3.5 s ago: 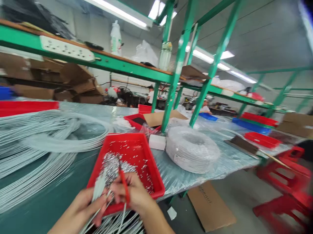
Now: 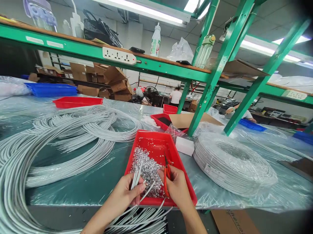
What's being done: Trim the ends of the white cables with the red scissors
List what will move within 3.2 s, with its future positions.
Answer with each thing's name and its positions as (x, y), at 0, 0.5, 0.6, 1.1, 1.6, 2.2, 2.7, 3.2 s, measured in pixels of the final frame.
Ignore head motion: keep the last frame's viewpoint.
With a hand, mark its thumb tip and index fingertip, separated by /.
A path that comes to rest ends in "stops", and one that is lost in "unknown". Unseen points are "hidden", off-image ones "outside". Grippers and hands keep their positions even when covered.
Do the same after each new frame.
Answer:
red scissors: (167, 174) (158, 187) (158, 186) (158, 185) (185, 177) (157, 225) stops
bundle of white cables: (12, 195) (9, 208) (11, 208) (16, 203) (13, 199) (7, 206) (5, 208) (5, 206)
left hand: (148, 183)/(142, 184) (148, 184)/(142, 187) (148, 186)/(143, 187) (146, 186)/(143, 189) (145, 184)/(151, 196) (141, 197)/(138, 207) (143, 201)/(143, 209) (140, 203)/(140, 216)
right hand: (156, 173)/(158, 177) (143, 186)/(143, 186) (143, 188)/(144, 186) (144, 183)/(145, 187) (182, 179)/(172, 169) outside/(150, 208) (156, 233)/(149, 202) (160, 232)/(151, 208)

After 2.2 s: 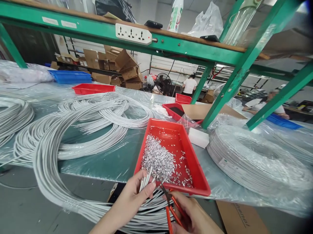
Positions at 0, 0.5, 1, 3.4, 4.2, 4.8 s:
red scissors: (171, 207) (171, 205) (172, 206) (178, 182) (178, 196) (173, 218)
bundle of white cables: (47, 172) (46, 173) (45, 172) (33, 193) (40, 180) (37, 180)
left hand: (157, 181)/(153, 188) (158, 184)/(157, 191) (156, 186)/(155, 197) (150, 191)/(150, 195) (158, 199)/(159, 217) (153, 195)/(151, 202)
right hand: (171, 221)/(164, 191) (170, 213)/(163, 186) (174, 213)/(165, 191) (167, 182)/(165, 189) (171, 195)/(173, 171) outside/(167, 199)

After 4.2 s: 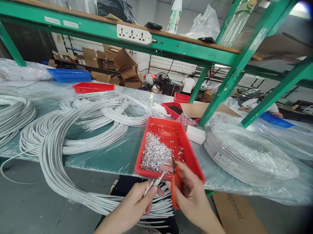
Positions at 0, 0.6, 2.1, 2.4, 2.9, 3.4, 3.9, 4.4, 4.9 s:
red scissors: (175, 182) (171, 201) (170, 203) (172, 203) (168, 178) (168, 175) (172, 180) (174, 182) (171, 188)
bundle of white cables: (53, 168) (52, 167) (56, 163) (55, 164) (58, 161) stops
left hand: (158, 186)/(159, 202) (153, 182)/(152, 189) (155, 182)/(152, 191) (152, 182)/(153, 197) (159, 191)/(155, 205) (160, 186)/(156, 194) (156, 187)/(155, 202) (158, 178)/(153, 186) (156, 185)/(153, 200)
right hand: (169, 181)/(171, 161) (171, 224)/(166, 187) (172, 213)/(162, 193) (175, 215)/(164, 193) (163, 181)/(166, 197) (161, 174)/(162, 189) (156, 182)/(157, 192) (155, 182)/(156, 181) (153, 183)/(156, 189)

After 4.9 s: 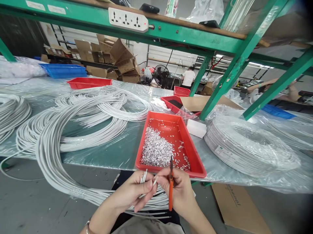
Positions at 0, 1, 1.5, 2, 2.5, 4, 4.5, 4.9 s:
red scissors: (171, 183) (167, 190) (170, 192) (177, 181) (171, 174) (173, 200) (183, 145) (170, 195)
left hand: (156, 180)/(154, 194) (148, 174)/(145, 178) (154, 176)/(148, 183) (154, 175)/(153, 185) (158, 180)/(154, 186) (153, 198)/(154, 214) (154, 196)/(156, 201) (145, 177)/(146, 181)
right hand: (153, 179)/(156, 184) (173, 213)/(161, 181) (172, 203)/(162, 181) (163, 185)/(163, 177) (161, 171)/(162, 181) (158, 197)/(150, 205) (179, 151)/(181, 148) (171, 216)/(167, 180)

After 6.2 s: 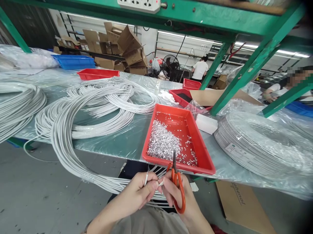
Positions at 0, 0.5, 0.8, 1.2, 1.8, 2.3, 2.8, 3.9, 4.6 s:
red scissors: (176, 179) (181, 175) (178, 174) (179, 176) (182, 172) (177, 182) (175, 182) (190, 147) (170, 180)
bundle of white cables: (63, 148) (64, 147) (64, 146) (64, 145) (78, 145) (62, 145) (61, 145) (61, 149) (60, 149)
left hand: (161, 179)/(159, 193) (161, 180)/(161, 187) (161, 176)/(160, 185) (161, 176)/(160, 184) (164, 185)/(160, 197) (162, 175)/(161, 186) (162, 173)/(160, 184) (153, 167)/(160, 162) (153, 168)/(159, 166)
right hand: (162, 177)/(163, 189) (167, 173)/(170, 183) (167, 171)/(163, 178) (161, 175)/(165, 181) (171, 173)/(168, 179) (158, 179)/(158, 180) (160, 179)/(162, 184) (184, 156)/(186, 145) (174, 194)/(164, 174)

